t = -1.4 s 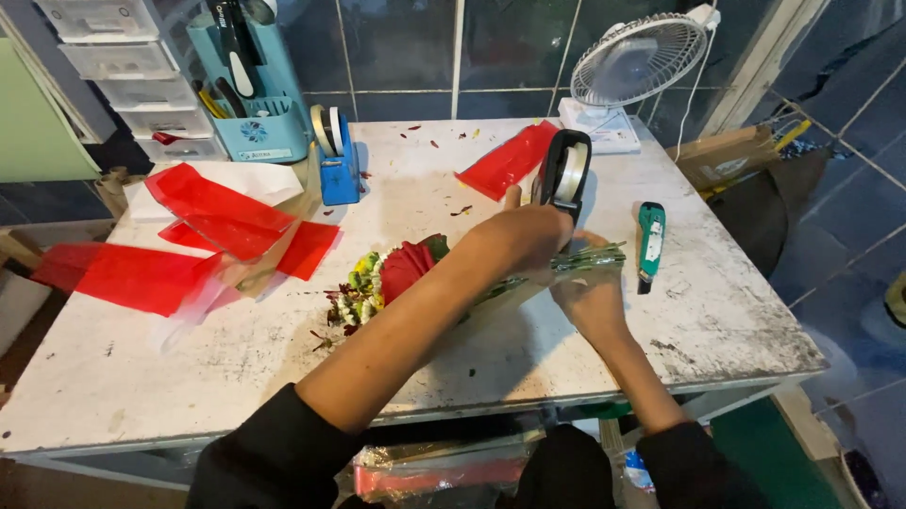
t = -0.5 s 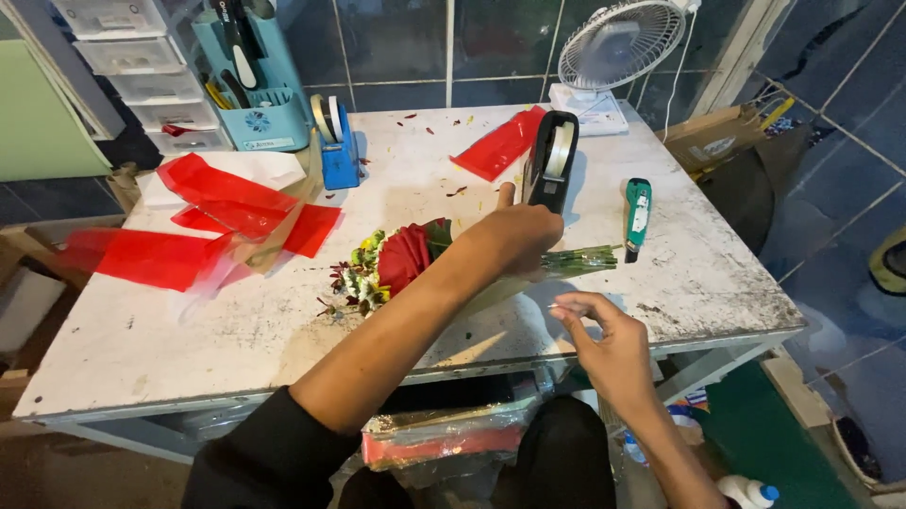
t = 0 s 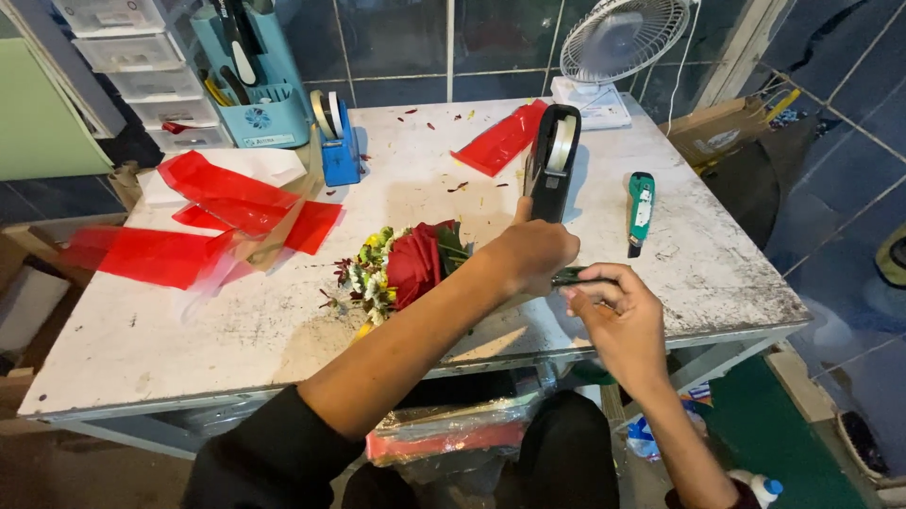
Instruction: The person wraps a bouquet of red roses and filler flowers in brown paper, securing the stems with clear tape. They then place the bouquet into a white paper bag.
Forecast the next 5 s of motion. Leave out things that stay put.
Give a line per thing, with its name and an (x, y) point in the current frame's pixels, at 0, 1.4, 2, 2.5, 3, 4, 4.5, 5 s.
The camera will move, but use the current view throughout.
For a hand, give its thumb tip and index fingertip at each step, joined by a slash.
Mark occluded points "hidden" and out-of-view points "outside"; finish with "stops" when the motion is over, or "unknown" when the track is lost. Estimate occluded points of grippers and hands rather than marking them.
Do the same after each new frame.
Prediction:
bouquet of red roses and filler flowers: (436, 269) (440, 278) (444, 295) (433, 326) (426, 329) (512, 379) (550, 373) (588, 367)
left hand: (540, 277)/(557, 268) (549, 304)/(569, 285) (544, 328)/(562, 323) (519, 496)/(511, 463) (522, 433)/(514, 442) outside unknown
right hand: (567, 294)/(580, 278) (575, 293)/(572, 293) (585, 313)/(578, 326) (558, 458)/(540, 449) (623, 492)/(600, 479) (618, 429)/(594, 423) unknown

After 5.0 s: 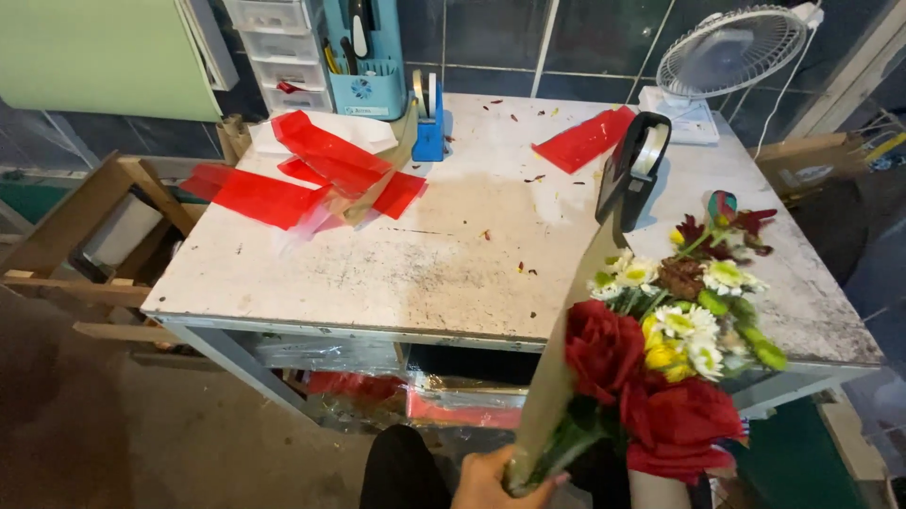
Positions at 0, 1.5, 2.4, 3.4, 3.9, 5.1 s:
bouquet of red roses and filler flowers: (648, 361) (582, 298) (599, 303) (581, 296) (587, 293) (594, 304)
left hand: (558, 474)/(544, 464) (546, 439)/(526, 440) (566, 453)/(515, 469) (556, 448)/(510, 469) (556, 447)/(506, 467) (562, 452)/(511, 470)

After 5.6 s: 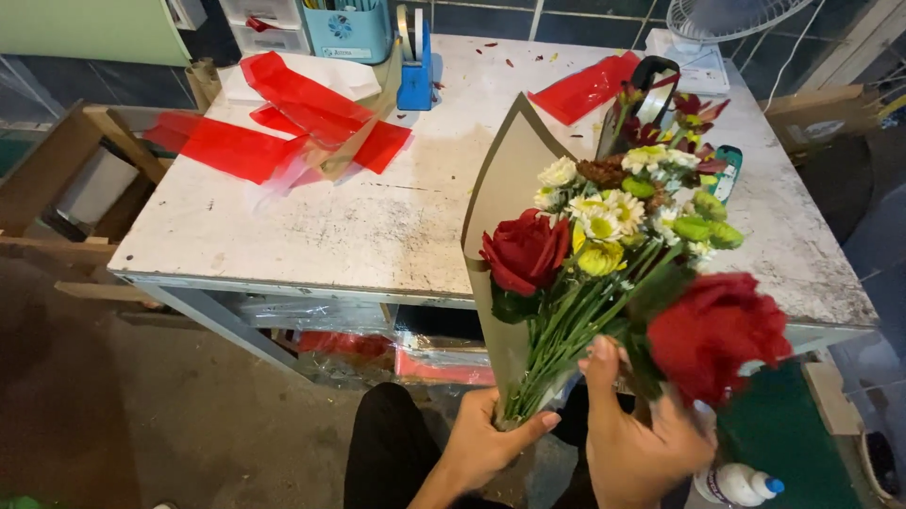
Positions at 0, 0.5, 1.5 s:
bouquet of red roses and filler flowers: (597, 262) (594, 249) (569, 226)
right hand: (600, 338)/(603, 355) (568, 351)/(590, 369) (632, 366)/(621, 366)

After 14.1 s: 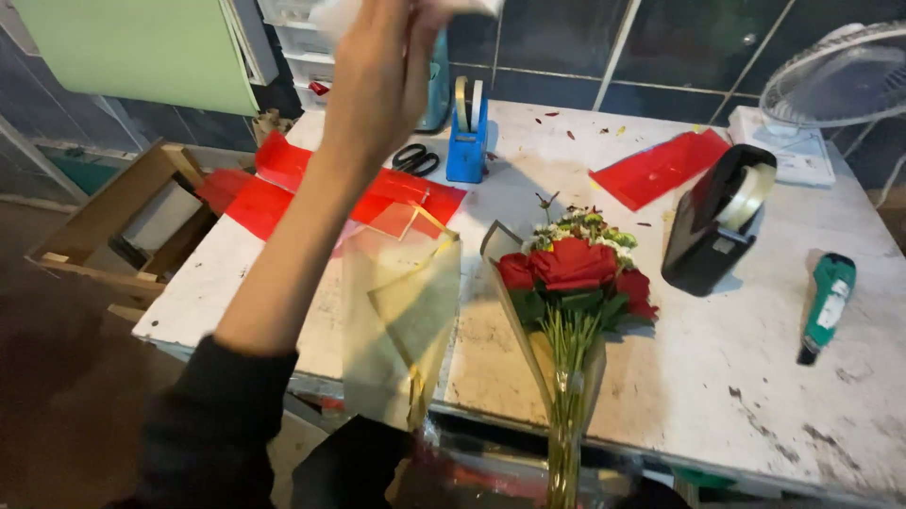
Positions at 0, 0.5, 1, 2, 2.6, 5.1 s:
bouquet of red roses and filler flowers: (571, 304) (571, 304) (571, 304) (572, 289) (580, 283) hidden
folded white wrapping paper: (432, 9) (741, 496) (760, 484) (667, 456) (624, 356) (628, 337)
left hand: (426, 26)/(433, 22) outside (533, 487)/(530, 456) (586, 469)/(565, 506) (593, 456)/(597, 479) unknown

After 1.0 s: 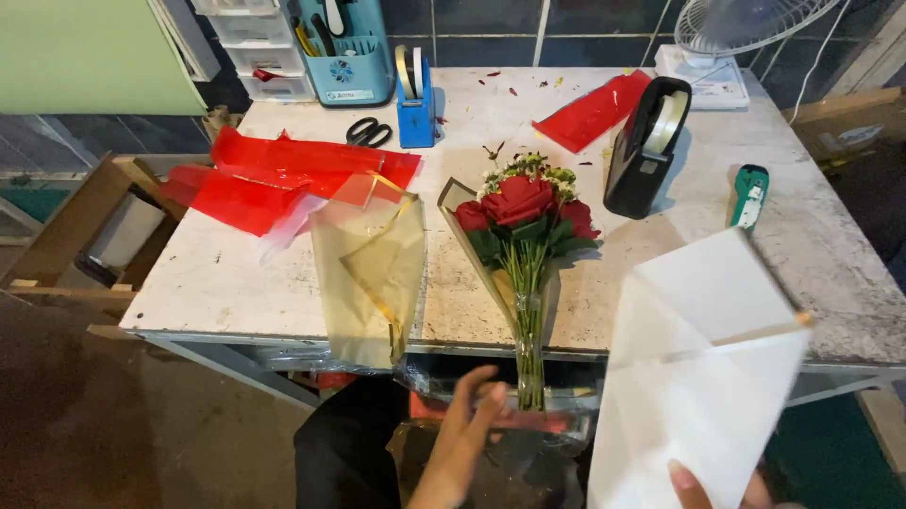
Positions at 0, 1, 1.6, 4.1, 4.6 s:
bouquet of red roses and filler flowers: (522, 240) (509, 219) (517, 215) hidden hidden
folded white wrapping paper: (694, 370) (608, 351) (567, 276) (573, 265) (572, 269)
left hand: (497, 385)/(499, 373) (528, 350)/(517, 385) (534, 342)/(543, 365) unknown
right hand: (676, 461)/(701, 457) (633, 364)/(630, 348) (557, 289)/(556, 311) (565, 282)/(593, 285) (565, 282)/(592, 284)

